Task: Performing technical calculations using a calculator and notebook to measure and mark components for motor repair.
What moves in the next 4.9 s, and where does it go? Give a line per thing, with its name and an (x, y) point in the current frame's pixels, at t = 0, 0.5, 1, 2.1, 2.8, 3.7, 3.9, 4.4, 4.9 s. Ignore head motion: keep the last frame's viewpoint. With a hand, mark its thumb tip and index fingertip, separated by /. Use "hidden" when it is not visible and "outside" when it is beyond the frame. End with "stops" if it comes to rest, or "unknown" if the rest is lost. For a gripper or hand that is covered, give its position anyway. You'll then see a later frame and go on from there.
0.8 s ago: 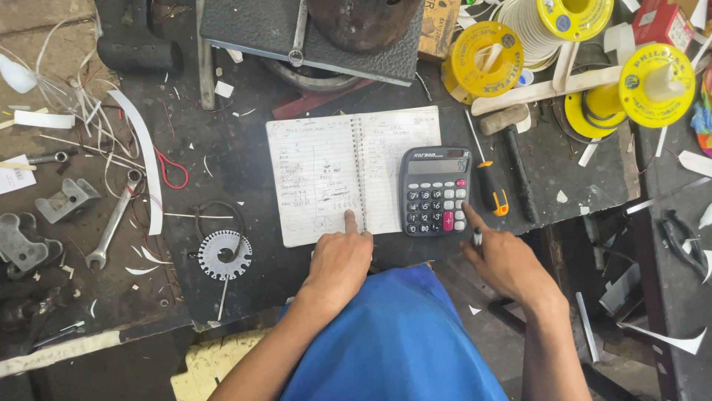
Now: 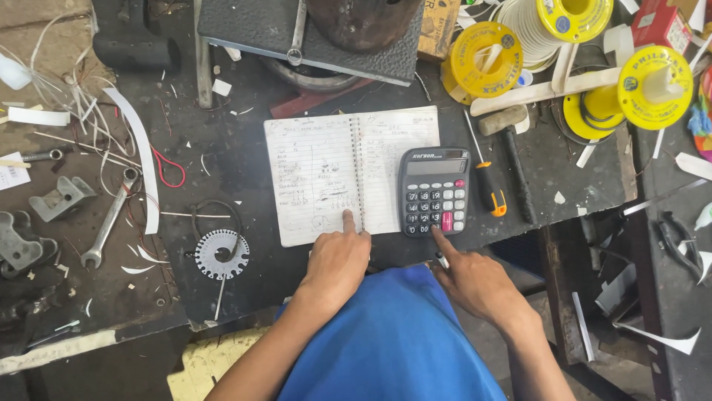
ballpoint pen: (443, 262) (436, 249) (410, 225) (450, 258) (439, 257) (441, 260) (439, 260) stops
right hand: (439, 272)/(435, 233) (436, 262)/(435, 227) (416, 241)/(415, 203) (448, 269)/(441, 236) (440, 269)/(432, 234) stops

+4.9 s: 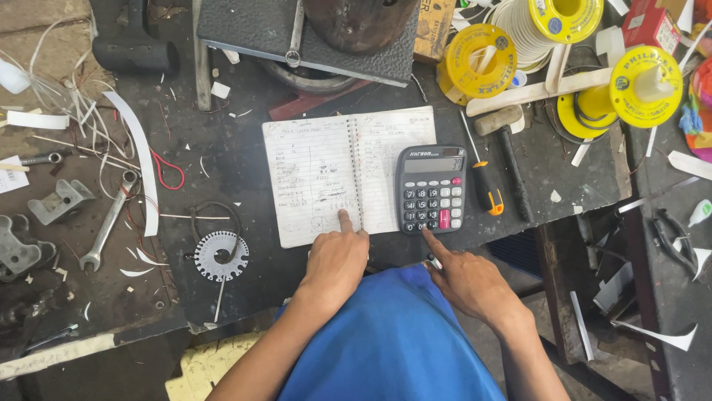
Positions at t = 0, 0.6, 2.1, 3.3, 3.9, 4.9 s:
ballpoint pen: (434, 263) (435, 263) (406, 219) (451, 259) (442, 267) (502, 261)
roll of masking tape: hidden hidden hidden (370, 256) (370, 254) (391, 267)
left hand: (353, 252)/(354, 243) (353, 251)/(355, 244) (353, 249)/(356, 243) (367, 258)/(379, 242) (367, 258)/(377, 243) (409, 276)/(379, 280)
right hand: (436, 272)/(428, 236) (435, 272)/(427, 237) (413, 238)/(413, 198) (426, 263)/(423, 251) (424, 267)/(429, 274) (448, 246)/(467, 257)

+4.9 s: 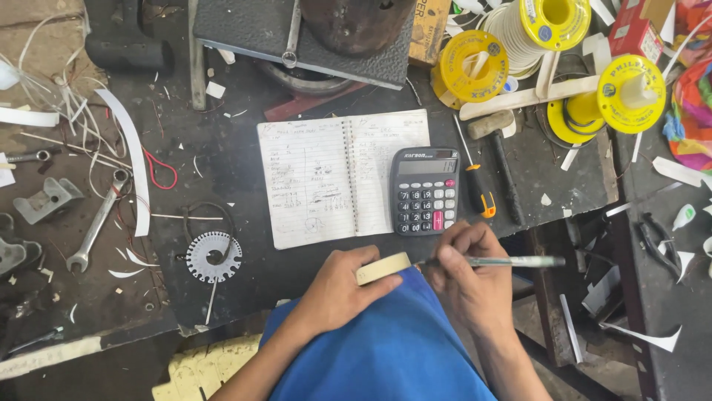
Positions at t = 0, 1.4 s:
ballpoint pen: (492, 262) (456, 284)
roll of masking tape: (383, 268) (384, 289)
left hand: (400, 277)/(371, 281) (405, 295)/(397, 302)
right hand: (439, 247)/(457, 258) (394, 270)/(423, 282)

